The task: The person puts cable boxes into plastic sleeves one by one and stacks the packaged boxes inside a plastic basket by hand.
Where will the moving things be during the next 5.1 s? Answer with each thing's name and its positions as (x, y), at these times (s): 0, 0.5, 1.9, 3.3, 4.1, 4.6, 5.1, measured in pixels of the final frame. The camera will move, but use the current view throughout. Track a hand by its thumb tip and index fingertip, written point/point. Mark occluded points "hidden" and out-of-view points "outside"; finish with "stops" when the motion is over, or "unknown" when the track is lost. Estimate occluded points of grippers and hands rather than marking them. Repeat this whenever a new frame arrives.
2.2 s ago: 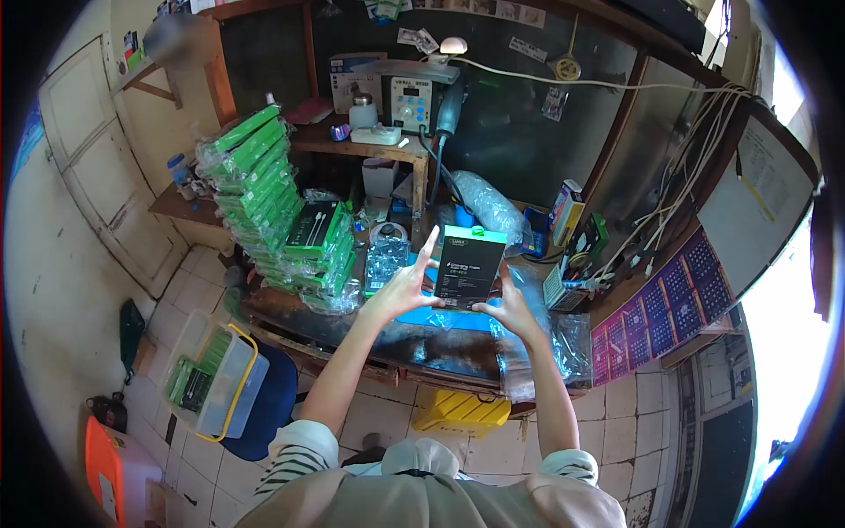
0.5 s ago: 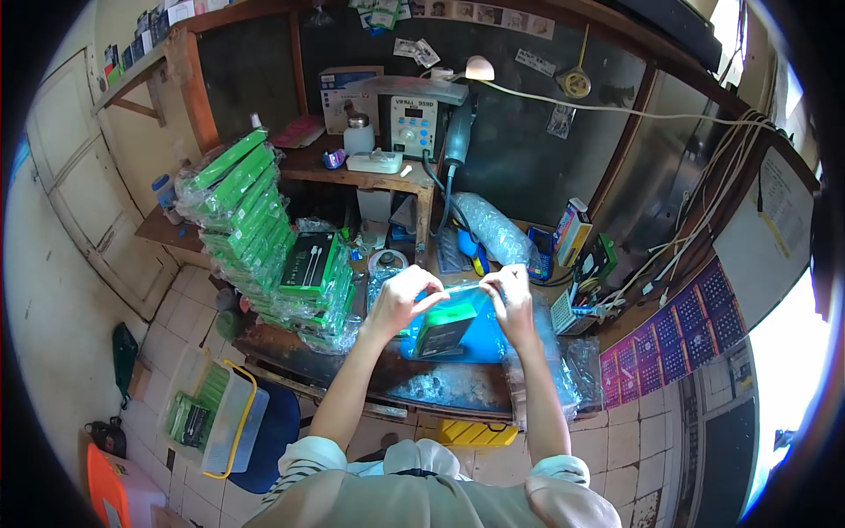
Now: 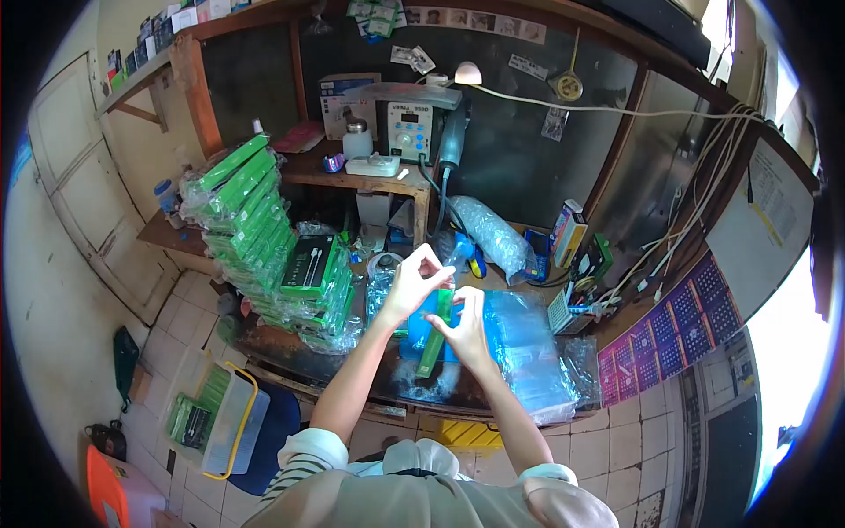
black and green cable box: (434, 337) (460, 327) (464, 334) (459, 331) (482, 336) (410, 371) (223, 413)
clear plastic sleeve: (440, 312) (462, 279) (472, 291) (462, 323) (482, 333) (408, 365) (221, 408)
left hand: (452, 271)/(440, 270) (438, 299)/(424, 266) (458, 295)/(451, 283) (459, 334)/(462, 299) (480, 326)/(470, 319) (390, 382)/(384, 393) (204, 431)/(217, 436)
right hand: (432, 315)/(458, 297) (476, 275)/(476, 278) (491, 286)/(489, 290) (482, 295)/(492, 277) (502, 348)/(502, 348) (433, 384)/(437, 394) (242, 429)/(246, 412)

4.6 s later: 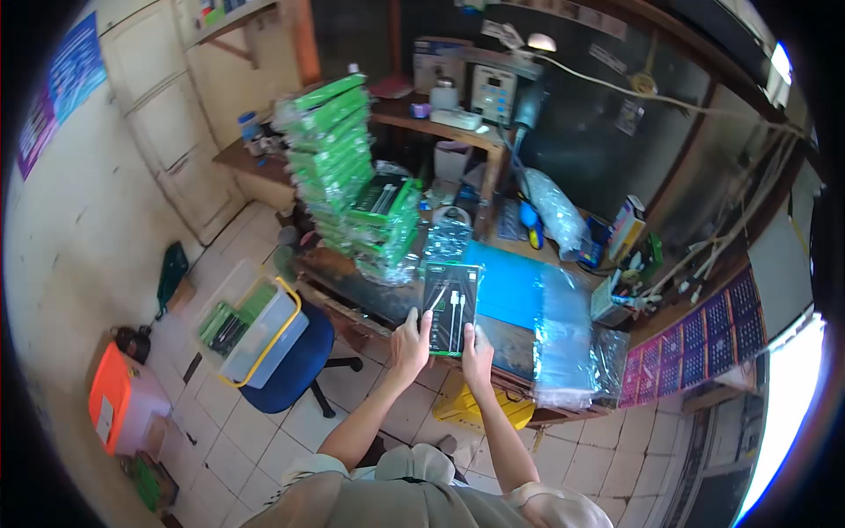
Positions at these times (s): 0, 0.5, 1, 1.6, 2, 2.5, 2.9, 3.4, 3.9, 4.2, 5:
black and green cable box: (450, 309) (263, 311) (206, 323) (219, 337) (228, 333) stops
clear plastic sleeve: (450, 304) (261, 307) (204, 320) (219, 336) (228, 332) (229, 332) (229, 337) (229, 337) (229, 337) (229, 337) hidden
black and green cable box: (446, 246) (446, 246) (446, 246) (446, 246) (446, 246) (446, 246) (446, 246) (446, 246) (446, 247) (448, 251) (497, 294)
crinkled clear plastic wrapper: (446, 243) (446, 243) (446, 243) (446, 243) (446, 243) (446, 243) (446, 243) (446, 243) (446, 244) (437, 239) (480, 282)
left hand: (430, 311)/(421, 324) (238, 324)/(249, 333) (194, 340)/(196, 339) (215, 346)/(205, 333) (213, 340)/(208, 336) (214, 341)/(212, 338) (238, 321)/(239, 317) (379, 265)/(383, 251) (439, 270)/(429, 255) (437, 245)/(407, 214) (442, 263)/(440, 248)
right hand: (468, 325)/(469, 338) (276, 327)/(285, 314) (215, 323)/(210, 304) (226, 326)/(213, 324) (236, 313)/(230, 302) (237, 317)/(235, 311) (304, 287)/(303, 282) (443, 272)/(451, 263) (453, 276)/(471, 255) (465, 278)/(487, 250) (542, 287)/(548, 285)

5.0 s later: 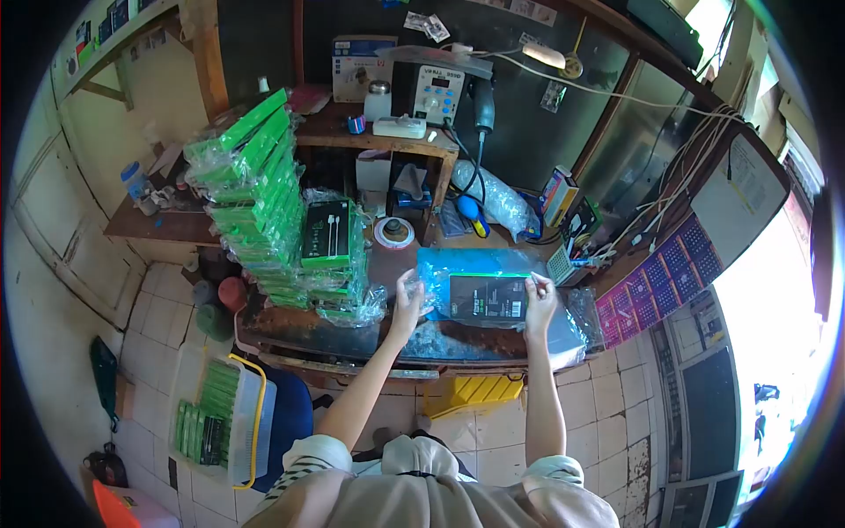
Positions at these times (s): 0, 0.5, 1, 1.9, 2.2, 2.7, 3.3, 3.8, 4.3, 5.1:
black and green cable box: (487, 298) (477, 297) (499, 282) (464, 289) (468, 282) stops
crinkled clear plastic wrapper: (469, 293) (485, 288) (523, 271) (491, 280) (535, 266) (539, 262) (499, 281) (510, 278) (526, 236) (527, 213)
left hand: (423, 287)/(411, 271) (446, 291)/(413, 263) (489, 302)/(483, 280) (453, 291)/(443, 261) (462, 292)/(452, 257) (511, 247)/(494, 228) (498, 282)/(495, 261) (505, 276)/(507, 268) (525, 229)/(522, 220) (529, 219)/(524, 218)
right hand: (528, 280)/(531, 275) (531, 267)/(531, 272) (553, 240)/(552, 242) (521, 274)/(510, 263) (544, 250)/(539, 240) (564, 265)/(564, 250) (505, 301)/(507, 274) (517, 281)/(519, 267) (529, 242)/(533, 230) (525, 224)/(527, 208)

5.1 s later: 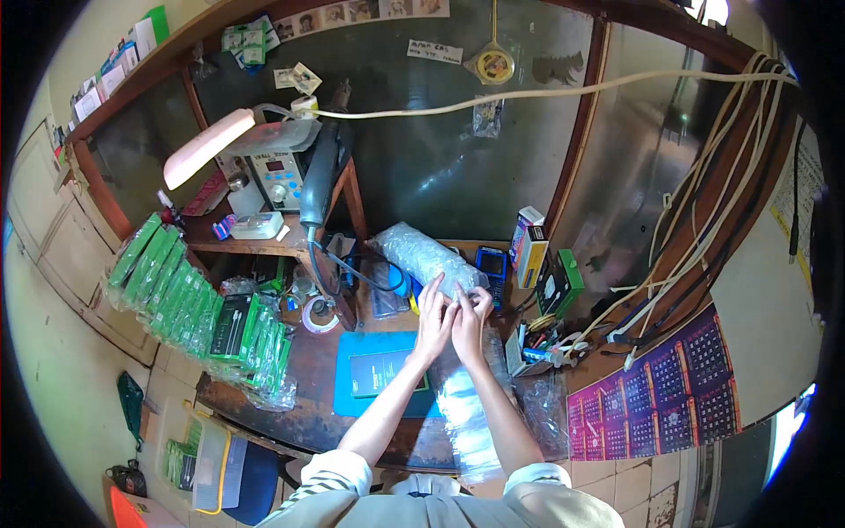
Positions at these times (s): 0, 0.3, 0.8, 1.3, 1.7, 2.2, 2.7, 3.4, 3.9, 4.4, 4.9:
clear plastic sleeve: hidden hidden hidden (471, 404) (474, 411) (455, 414) (404, 419) (366, 411) (359, 440) (361, 425) (317, 447)
left hand: (454, 304)/(448, 303) (448, 302)/(444, 303) (451, 305)/(453, 287) (440, 389)/(444, 379) (457, 427)/(463, 408) (440, 393)/(441, 375) (325, 398)/(329, 381) (297, 405)/(288, 392) (325, 412)/(302, 382) (344, 403)/(341, 403) (310, 385)/(308, 388)
right hand: (456, 307)/(457, 286) (445, 302)/(441, 282) (464, 315)/(457, 291) (486, 428)/(495, 418) (492, 429)/(492, 427) (451, 453)/(447, 448) (459, 447)/(453, 447) (428, 416)/(453, 403) (408, 423)/(412, 420) (396, 409)/(403, 397) (348, 396)/(349, 391)

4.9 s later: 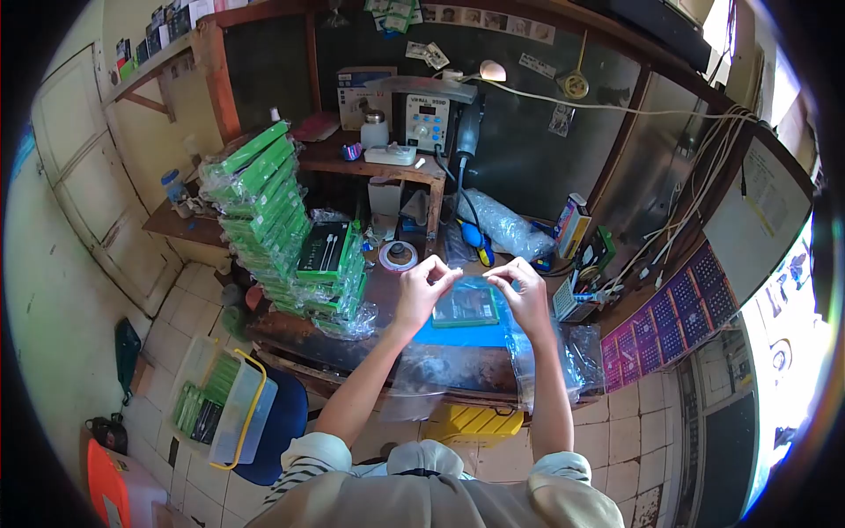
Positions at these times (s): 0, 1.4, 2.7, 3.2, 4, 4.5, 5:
black and green cable box: (465, 305) (465, 305) (465, 305) (465, 305) (474, 302) (543, 256) (519, 252)
clear plastic sleeve: (442, 341) (451, 355) (447, 356) (450, 343) (440, 337) (455, 344) (450, 347)
left hand: (457, 273)/(450, 279) (450, 316)/(438, 308) (451, 312)/(436, 307) (435, 302)/(432, 299) (432, 297)/(431, 291) (454, 310)/(455, 302) (454, 312)/(457, 304)
right hand: (494, 278)/(495, 275) (470, 319)/(475, 312) (471, 307)/(475, 302) (484, 297)/(481, 273) (490, 312)/(495, 291) (539, 284)/(546, 269) (496, 279)/(500, 272)

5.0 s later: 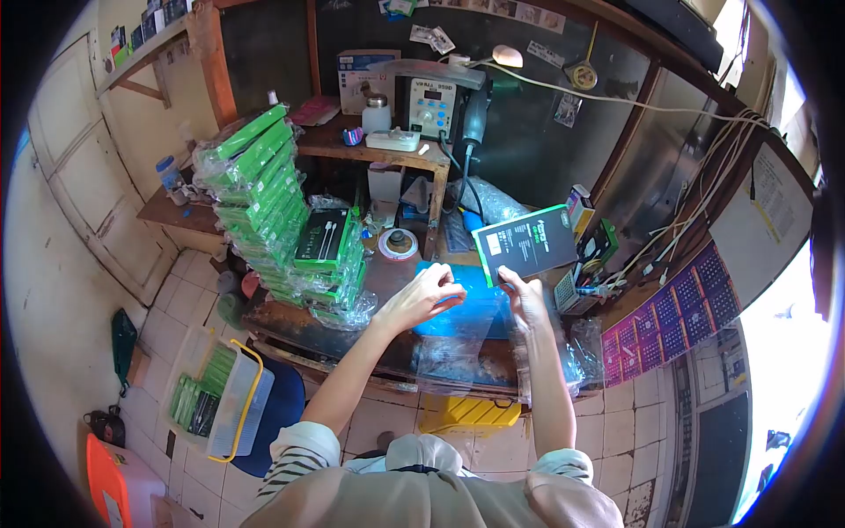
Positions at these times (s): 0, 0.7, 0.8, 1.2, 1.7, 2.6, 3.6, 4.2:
black and green cable box: (526, 244) (513, 269) (510, 271) (505, 272) (495, 269) (509, 270) (500, 273) (501, 265)
left hand: (458, 305)/(461, 296) (447, 302)/(444, 291) (446, 302)/(444, 293) (444, 305)/(444, 297) (442, 309)/(439, 302) (446, 311)/(444, 304) (442, 289)/(447, 277) (450, 294)/(444, 261)
right hand: (501, 272)/(504, 263) (493, 304)/(496, 292) (493, 306)/(496, 293) (491, 311)/(491, 295) (486, 309)/(492, 295) (493, 308)/(494, 295) (484, 308)/(491, 289) (487, 300)/(500, 281)

